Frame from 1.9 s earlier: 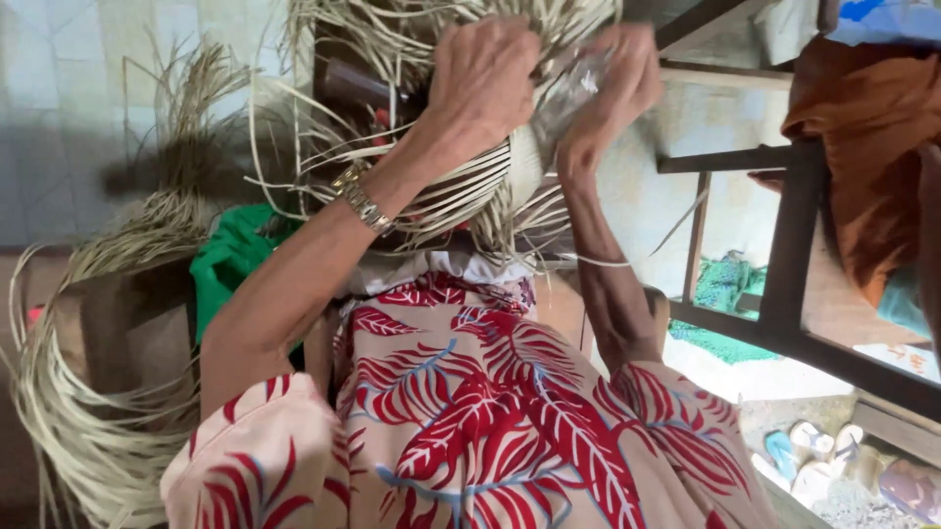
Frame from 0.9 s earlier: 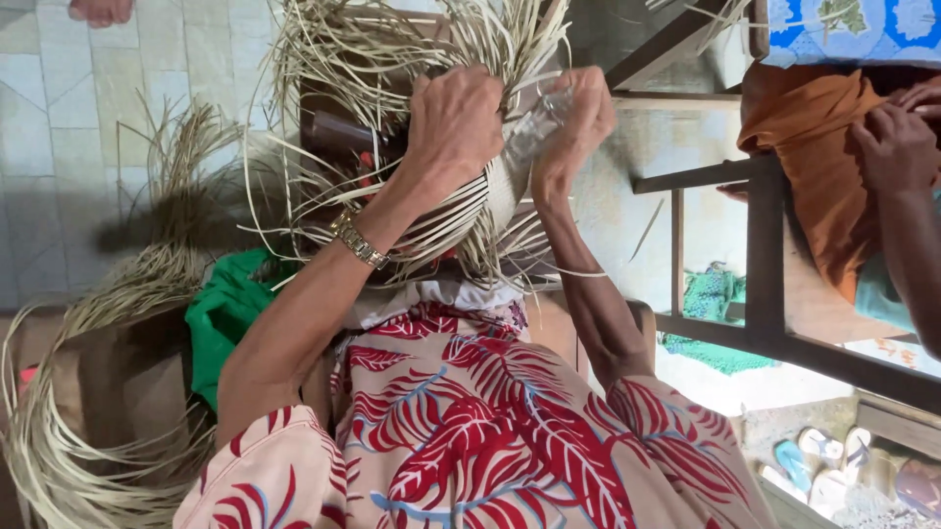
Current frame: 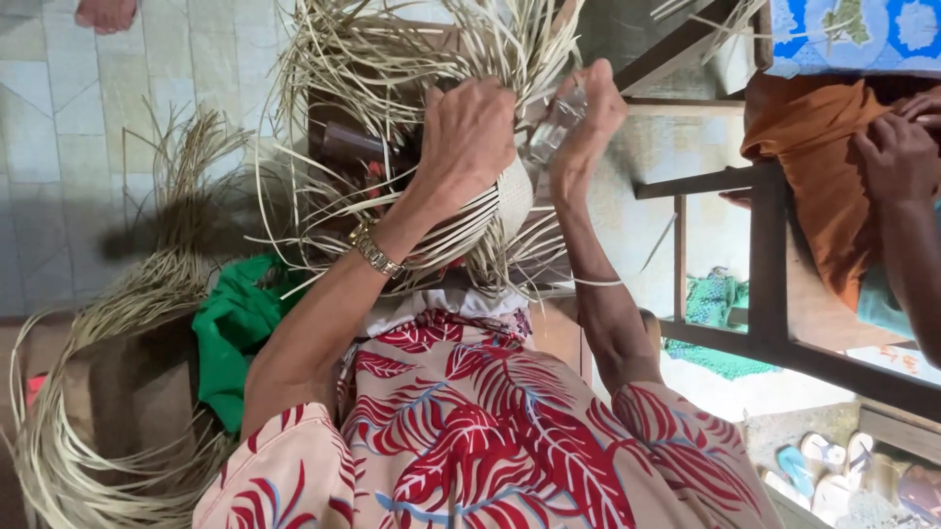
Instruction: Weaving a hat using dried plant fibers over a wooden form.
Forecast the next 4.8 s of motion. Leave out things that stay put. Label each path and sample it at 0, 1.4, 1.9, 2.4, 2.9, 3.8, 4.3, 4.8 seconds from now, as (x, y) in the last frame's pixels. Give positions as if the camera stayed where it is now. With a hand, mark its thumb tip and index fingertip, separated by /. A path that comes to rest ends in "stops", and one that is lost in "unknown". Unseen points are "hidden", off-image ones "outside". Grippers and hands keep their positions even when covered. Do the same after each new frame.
small clear glass bottle: (556, 125) (537, 228) (538, 228) (532, 104) hidden hidden hidden hidden
partly woven straw hat with loose fibers: (509, 191) (515, 183) (516, 174) (516, 177) (516, 168) (528, 177) (523, 172) (517, 173)
left hand: (499, 124)/(502, 125) (490, 125)/(501, 116) (492, 123)/(510, 100) (495, 114)/(502, 77) (499, 112)/(504, 93) (513, 156)/(473, 143) (463, 154)/(439, 170) (453, 151)/(438, 168)
right hand: (610, 83)/(563, 96) (576, 209)/(563, 198) (576, 221)/(550, 205) (579, 63)/(559, 86) unknown

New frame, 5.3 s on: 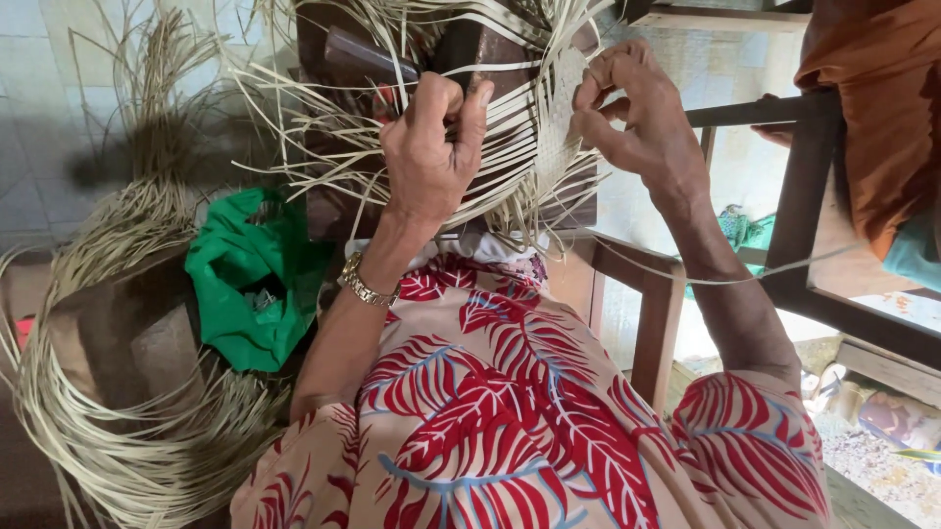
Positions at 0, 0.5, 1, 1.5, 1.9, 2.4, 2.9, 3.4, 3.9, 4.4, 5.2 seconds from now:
left hand: (485, 93)/(464, 118) (481, 93)/(460, 120) (481, 93)/(461, 121) (483, 91)/(463, 120) (480, 92)/(462, 120) (481, 90)/(463, 119) (481, 91)/(463, 118) (482, 90)/(462, 121) (484, 90)/(464, 120) (495, 223)/(443, 101) (457, 239)/(414, 151)
right hand: (581, 111)/(585, 109) (573, 109)/(580, 104) (572, 99)/(579, 98) (570, 86)/(579, 88) (565, 95)/(577, 91) (565, 101)/(577, 92) (566, 103)/(576, 88) (563, 114)/(580, 91) (562, 124)/(584, 97) (601, 133)/(610, 93) (609, 118)/(601, 67)

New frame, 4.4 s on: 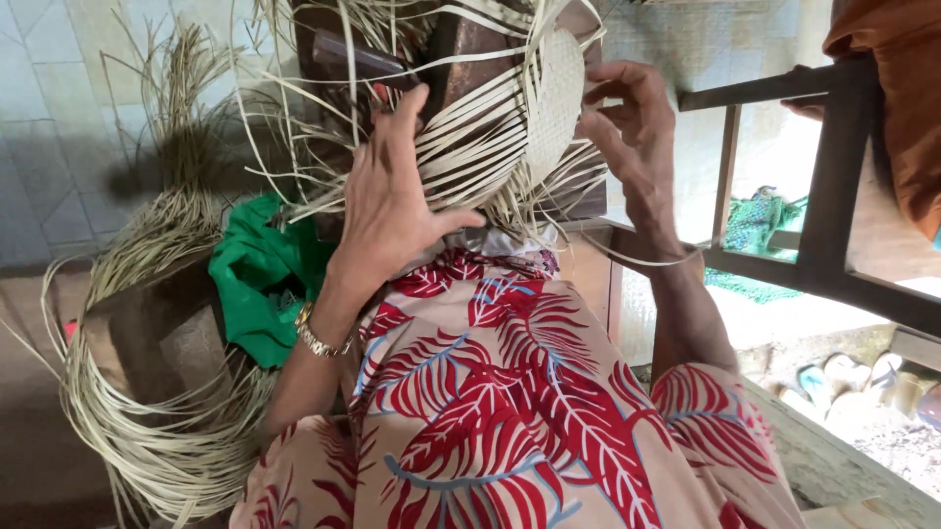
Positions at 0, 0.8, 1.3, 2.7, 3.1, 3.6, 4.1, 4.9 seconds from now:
partly woven straw hat with loose fibers: (551, 106) (549, 113) (542, 125) (553, 84) stops
left hand: (486, 216)/(423, 96) (453, 234)/(405, 148) (408, 206)/(404, 179) (419, 219)/(400, 199) (382, 214)/(385, 194) (369, 211)/(368, 198) (356, 196)/(347, 207) (314, 218)/(303, 222)
right hand: (585, 118)/(595, 76) (591, 102)/(585, 49) (570, 115)/(562, 49) (565, 105)/(566, 59) (571, 117)/(572, 72) (573, 111)/(571, 68) (565, 103)/(563, 60) (564, 99)/(560, 58)

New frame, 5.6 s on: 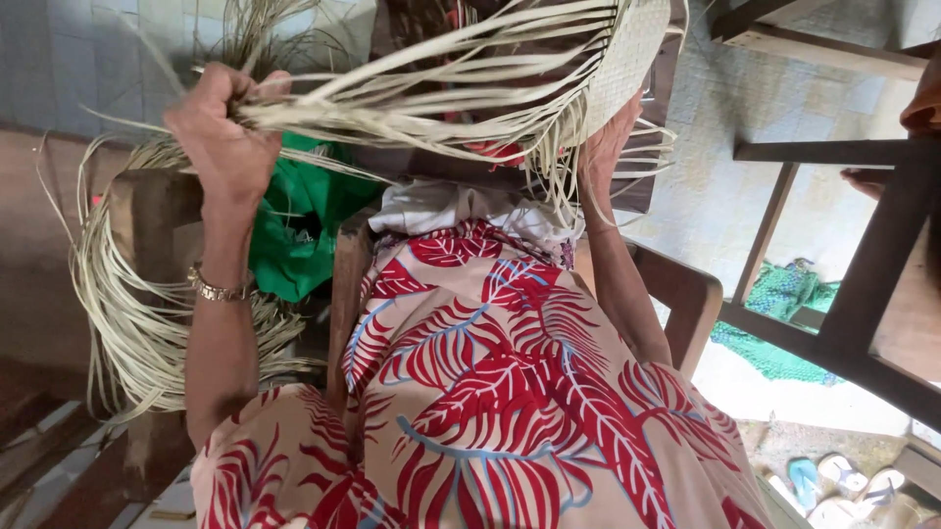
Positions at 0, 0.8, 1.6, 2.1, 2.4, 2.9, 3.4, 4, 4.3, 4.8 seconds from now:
small clear glass bottle: hidden hidden hidden hidden hidden hidden hidden hidden (704, 137) (662, 64)
partly woven straw hat with loose fibers: (623, 62) (622, 59) (618, 65) (615, 71) (615, 72) (615, 100) (623, 89) (627, 94) (634, 80) (600, 87)
left hand: (286, 83)/(262, 108) (145, 10)/(150, 49) (251, 97)/(208, 12) (638, 50)/outside (619, 64)/outside (619, 84)/(611, 43) (619, 55)/(616, 45) (638, 33)/(622, 36) (661, 65)/(619, 31) (589, 38)/outside
right hand: (626, 65)/(630, 26) (621, 68)/(621, 32) (638, 71)/(638, 34) outside outside (676, 34)/(670, 14) (645, 92)/(654, 70) (650, 103)/(661, 66) (744, 136)/(699, 90) (651, 58)/(680, 32)

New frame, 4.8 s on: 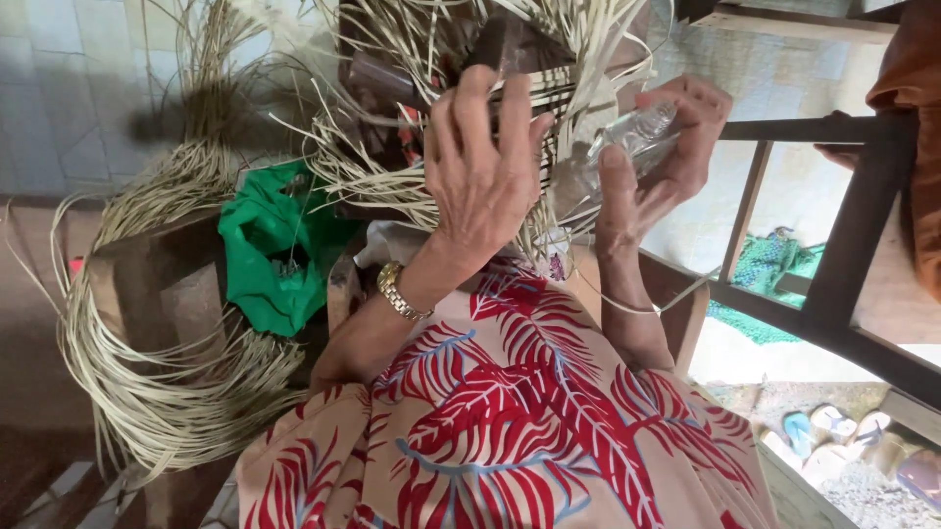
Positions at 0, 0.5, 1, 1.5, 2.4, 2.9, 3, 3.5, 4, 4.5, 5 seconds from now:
small clear glass bottle: (629, 147) (613, 155) (613, 47) (608, 22) (594, 80) (602, 0) outside (646, 107) (646, 131) (664, 129) (670, 115)
partly woven straw hat with loose fibers: (570, 162) (562, 120) (554, 113) (557, 104) (551, 104) (577, 87) (567, 102) (583, 176) (597, 146) (611, 132) (606, 129)
dark wooden hat form with peg: (518, 91) (513, 95) (514, 83) (506, 84) (499, 74) (507, 60) (499, 55) (529, 97) stops
left hand: (555, 119)/(515, 73) (488, 93)/(472, 114) (498, 91)/(463, 124) (485, 86)/(449, 124) (494, 77)/(457, 116) (509, 68)/(476, 108) (505, 74)/(479, 114) (515, 122)/(476, 141) (554, 74)/(510, 102) (553, 71)/(504, 103) (547, 70)/(501, 100)
right hand: (618, 149)/(643, 109) (635, 159)/(664, 98) (601, 67)/(622, 50) outside (653, 36)/(623, 42) outside/(693, 105) outside/(809, 89) (712, 54)/(668, 59) (707, 79)/(667, 88) (736, 66)/(693, 77) (741, 49)/(691, 52)

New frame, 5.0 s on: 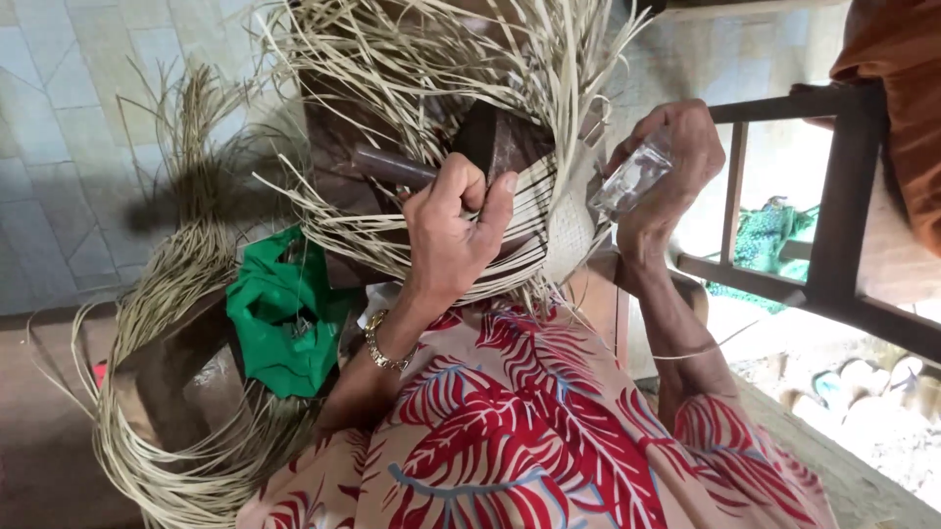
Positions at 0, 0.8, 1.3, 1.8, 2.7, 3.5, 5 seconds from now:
small clear glass bottle: (632, 176) (601, 130) (614, 192) (604, 227) (591, 142) (625, 161) (650, 232)
partly woven straw hat with loose fibers: (570, 223) (564, 218) (563, 222) (566, 203) (565, 214) stops
dark wooden hat form with peg: (503, 159) (477, 173) (466, 185) (495, 183) (485, 183) (493, 174) (487, 207)
left hand: (506, 179)/(469, 210) (499, 184)/(465, 206) (493, 189)/(475, 208) (504, 187)/(469, 211) (500, 187)/(470, 218) (499, 184)/(468, 215) (459, 346)/(440, 346)
right hand: (685, 117)/(641, 114) (642, 57)/(602, 89) (639, 134)/(626, 135) (662, 170)/(625, 180) (641, 64)/(601, 98) (671, 91)/(635, 98) (689, 195)/(627, 173)

